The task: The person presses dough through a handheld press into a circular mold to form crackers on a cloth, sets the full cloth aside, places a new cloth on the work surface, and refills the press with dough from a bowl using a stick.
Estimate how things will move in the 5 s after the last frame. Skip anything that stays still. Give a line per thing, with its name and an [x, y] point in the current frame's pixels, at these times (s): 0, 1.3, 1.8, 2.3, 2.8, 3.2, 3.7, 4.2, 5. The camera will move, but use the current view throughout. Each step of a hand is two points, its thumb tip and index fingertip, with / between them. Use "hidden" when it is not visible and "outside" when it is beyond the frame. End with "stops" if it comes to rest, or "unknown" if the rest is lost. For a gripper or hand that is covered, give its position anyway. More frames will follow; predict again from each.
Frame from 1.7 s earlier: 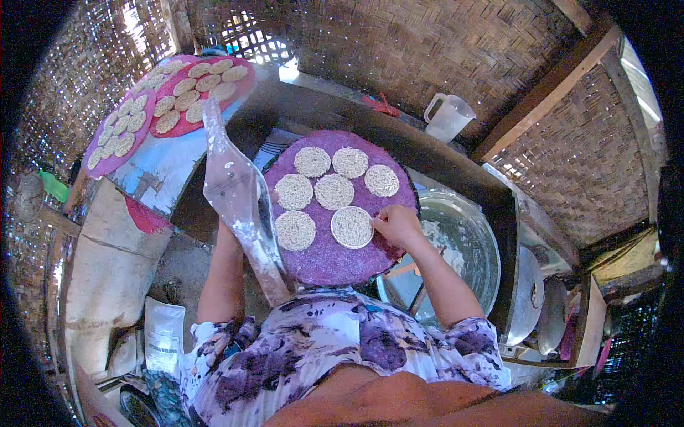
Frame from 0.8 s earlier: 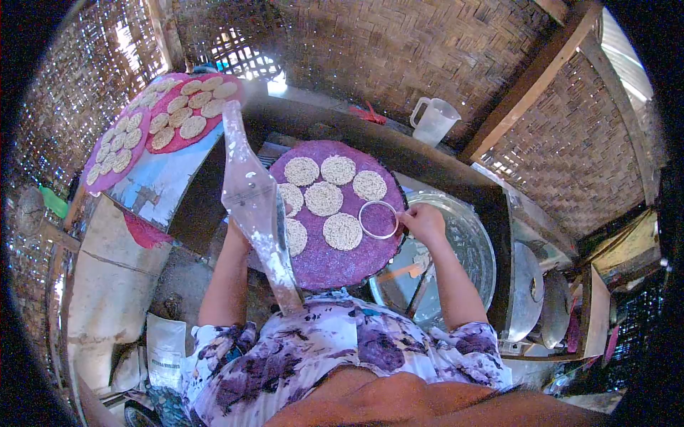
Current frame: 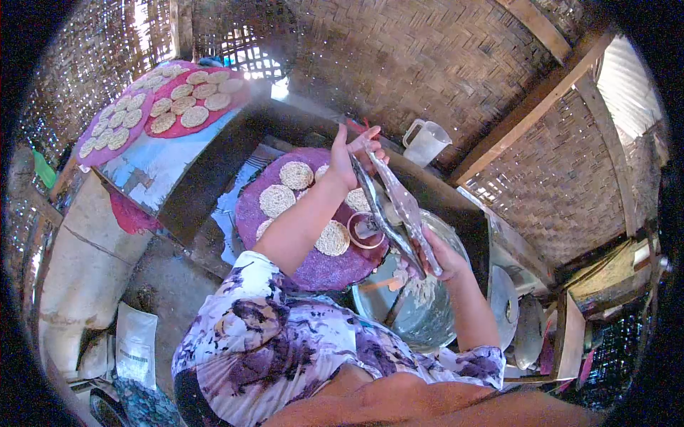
dough press body with metal cylinder: [381, 217] [382, 221] [374, 217] [387, 217] [400, 198] [441, 202] [395, 218] [338, 175] [279, 134]
wooden press plunger with white piston: [402, 208] [398, 216] [383, 208] [397, 210] [416, 190] [481, 179] [494, 285] [425, 198] [351, 193]
dark wooden dough stick: [397, 304] [397, 304] [397, 304] [397, 304] [397, 304] [397, 304] [397, 304] [397, 304] [429, 299]
left hand: [341, 124]/[379, 127] [338, 146]/[364, 153] [333, 137]/[358, 146] [340, 133]/[372, 140] [406, 213]/[412, 194] [437, 207]/[437, 192] [392, 229]/[404, 212] [354, 164]/[370, 152] [273, 144]/[298, 128]
right hand: [426, 224]/[404, 239] [417, 234]/[416, 255] [406, 230]/[406, 248] [425, 228]/[415, 250] [435, 219]/[418, 238] [477, 177]/[505, 147] [531, 260]/[552, 246] [418, 262]/[429, 256] [432, 306]/[433, 306]

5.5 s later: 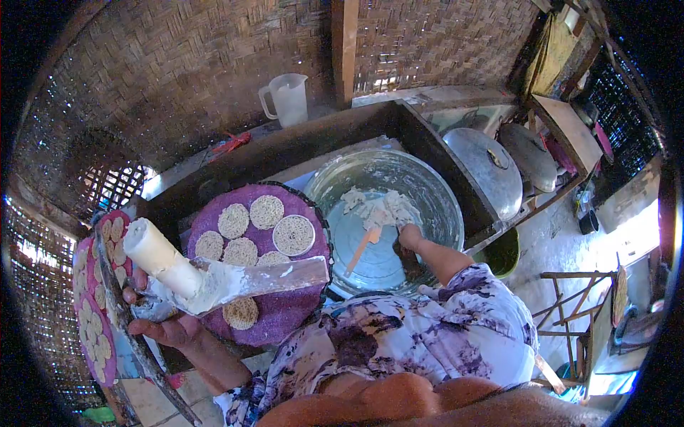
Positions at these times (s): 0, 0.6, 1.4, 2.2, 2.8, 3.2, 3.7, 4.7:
dough press body with metal cylinder: [123, 315] [161, 300] [248, 295] [378, 234] [374, 208] [359, 188] [376, 195] [334, 192]
wooden press plunger with white piston: [208, 287] [266, 286] [348, 293] [399, 263] [392, 249] [378, 234] [387, 243] [362, 245]
dark wooden dough stick: [399, 224] [414, 186] [492, 245] [471, 258] [515, 270] [523, 255] [511, 226] [452, 226]
left hand: [131, 331]/[131, 299] [200, 299]/[174, 262] [312, 294]/[276, 255] [397, 247]/[395, 211] [390, 225]/[384, 200] [372, 202]/[364, 176] [388, 206]/[371, 183] [349, 185]/[356, 170]
right hand: [397, 233]/[403, 237] [427, 196]/[425, 195] [492, 251]/[482, 247] [480, 255]/[465, 237] [452, 245]/[438, 236] [512, 221]/[517, 202] [459, 225]/[467, 208] [451, 212]/[457, 194]

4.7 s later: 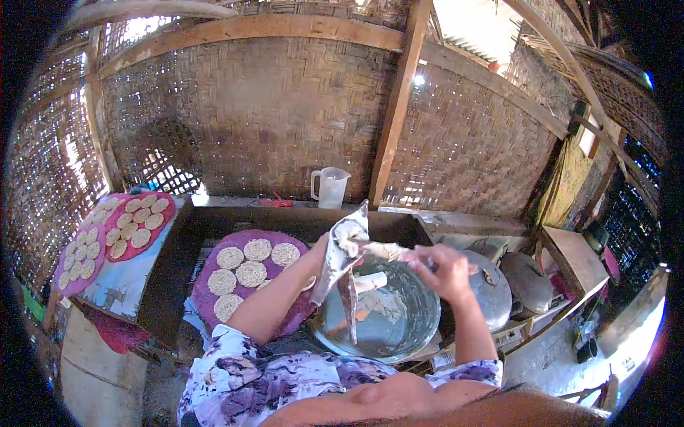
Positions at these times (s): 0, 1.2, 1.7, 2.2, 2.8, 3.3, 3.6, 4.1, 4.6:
dough press body with metal cylinder: [344, 243] [362, 235] [345, 231] [345, 230] [325, 224] [297, 205] [271, 206] [331, 226] [298, 220]
wooden press plunger with white piston: [351, 288] [371, 277] [352, 281] [352, 281] [346, 272] [321, 262] [324, 244] [361, 222] [340, 221]
dark wooden dough stick: [408, 256] [388, 250] [390, 269] [390, 274] [415, 258] [372, 270] [372, 278] [387, 270] [401, 288]
left hand: [356, 241]/[363, 235] [351, 221]/[366, 221] [339, 222]/[354, 225] [345, 227]/[353, 225] [339, 212]/[345, 210] [289, 217]/[305, 220] [289, 205]/[296, 205] [324, 192]/[341, 196] [299, 207]/[310, 192]
right hand: [417, 265]/[422, 253] [392, 263]/[397, 258] [394, 274]/[399, 270] [396, 277]/[401, 270] [420, 269]/[421, 265] [373, 276]/[375, 269] [383, 289]/[383, 283] [396, 284]/[394, 285] [407, 292]/[409, 291]

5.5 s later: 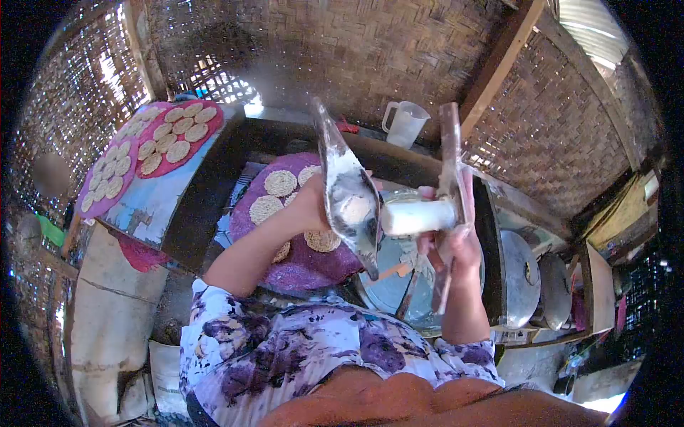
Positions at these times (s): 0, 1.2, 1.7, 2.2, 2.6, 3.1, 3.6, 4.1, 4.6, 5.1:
white ring mold: [323, 236] [323, 236] [323, 236] [323, 236] [323, 236] [323, 236] [358, 221] [312, 268] [300, 267] [296, 270]
dough press body with metal cylinder: [351, 203] [340, 225] [365, 204] [361, 201] [372, 203] [283, 188] [175, 263] [173, 274] [178, 274] [272, 228]
wooden press plunger with white piston: [449, 213] [403, 207] [393, 185] [378, 186] [407, 190] [304, 171] [139, 269] [135, 289] [141, 289] [314, 210]
left hand: [361, 218]/[374, 180] [291, 170]/[357, 80] [316, 119]/[338, 127] [305, 123]/[321, 135] [319, 116]/[354, 120] [301, 187]/[295, 170] [193, 242]/[188, 238] [188, 251]/[184, 247] [183, 264]/[179, 261] [282, 231]/[267, 205]
right hand: [465, 235]/[463, 174] [437, 240]/[379, 245] [421, 201]/[402, 215] [403, 205]/[393, 224] [436, 217]/[422, 225] [373, 195]/[368, 192] [373, 211]/[381, 210] [332, 255]/[340, 254] [323, 257]/[332, 258] [336, 261]/[311, 253]

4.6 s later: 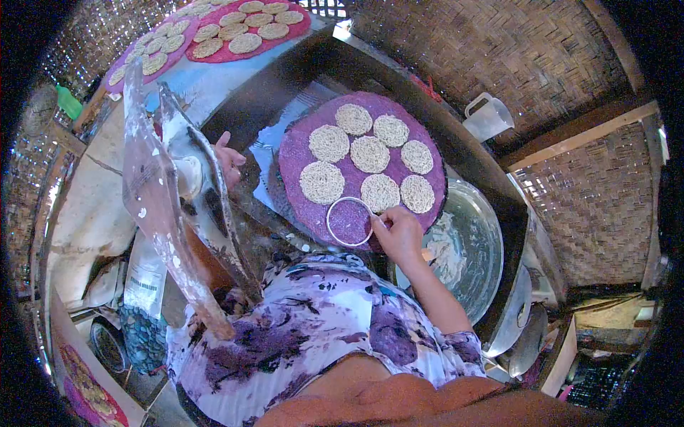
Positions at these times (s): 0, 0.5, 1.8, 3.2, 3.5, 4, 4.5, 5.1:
white ring mold: [349, 221] [346, 224] [346, 224] [346, 224] [346, 224] [351, 219] [346, 270] [343, 244]
dough press body with metal cylinder: [200, 179] [347, 176] [342, 210] [367, 202] [298, 210] [250, 216] [262, 174] hidden
wooden press plunger with white piston: [150, 187] [413, 172] [387, 192] [416, 194] [288, 179] [259, 214] hidden hidden
left hand: [211, 170]/[206, 164] [357, 178]/[352, 142] [288, 95]/[318, 115] [324, 137]/[367, 129] [306, 186]/[309, 166] [248, 220]/[243, 214] [274, 197]/[262, 186] [267, 156]/[259, 143]
right hand: [376, 219]/[384, 224] [420, 246]/[380, 217] [412, 217]/[390, 239] [435, 249]/[422, 238] [390, 228]/[391, 219] [379, 223]/[385, 222] [358, 279]/[357, 283] [362, 286]/[360, 283]

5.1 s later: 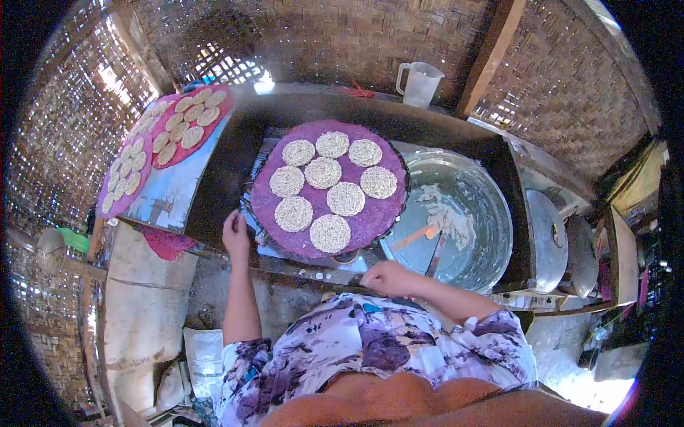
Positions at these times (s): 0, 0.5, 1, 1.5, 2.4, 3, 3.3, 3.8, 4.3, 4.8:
purple round cloth with crackers: [328, 189] [328, 186] [328, 189] [335, 185] [165, 168] stops
plain pink mesh cloth: hidden hidden hidden hidden hidden [168, 229] [167, 233] [165, 236] [157, 241] [150, 233]
left hand: [244, 216]/[235, 209] [257, 196]/[246, 191] [259, 191]/[250, 192] [257, 182]/[259, 173] [113, 191]/[111, 185] [169, 243]/[168, 247] [159, 244]/[158, 246] [152, 253]/[152, 253] [141, 253]/[144, 254] [152, 241]/[152, 236]
right hand: [366, 285]/[365, 283] [398, 164]/[407, 164] [395, 165]/[405, 161] [391, 151]/[389, 144] [190, 120]/[185, 112] [229, 184]/[221, 165] [296, 276]/[296, 255] [299, 349]/[298, 334] [197, 299]/[188, 289] [157, 266]/[161, 245]

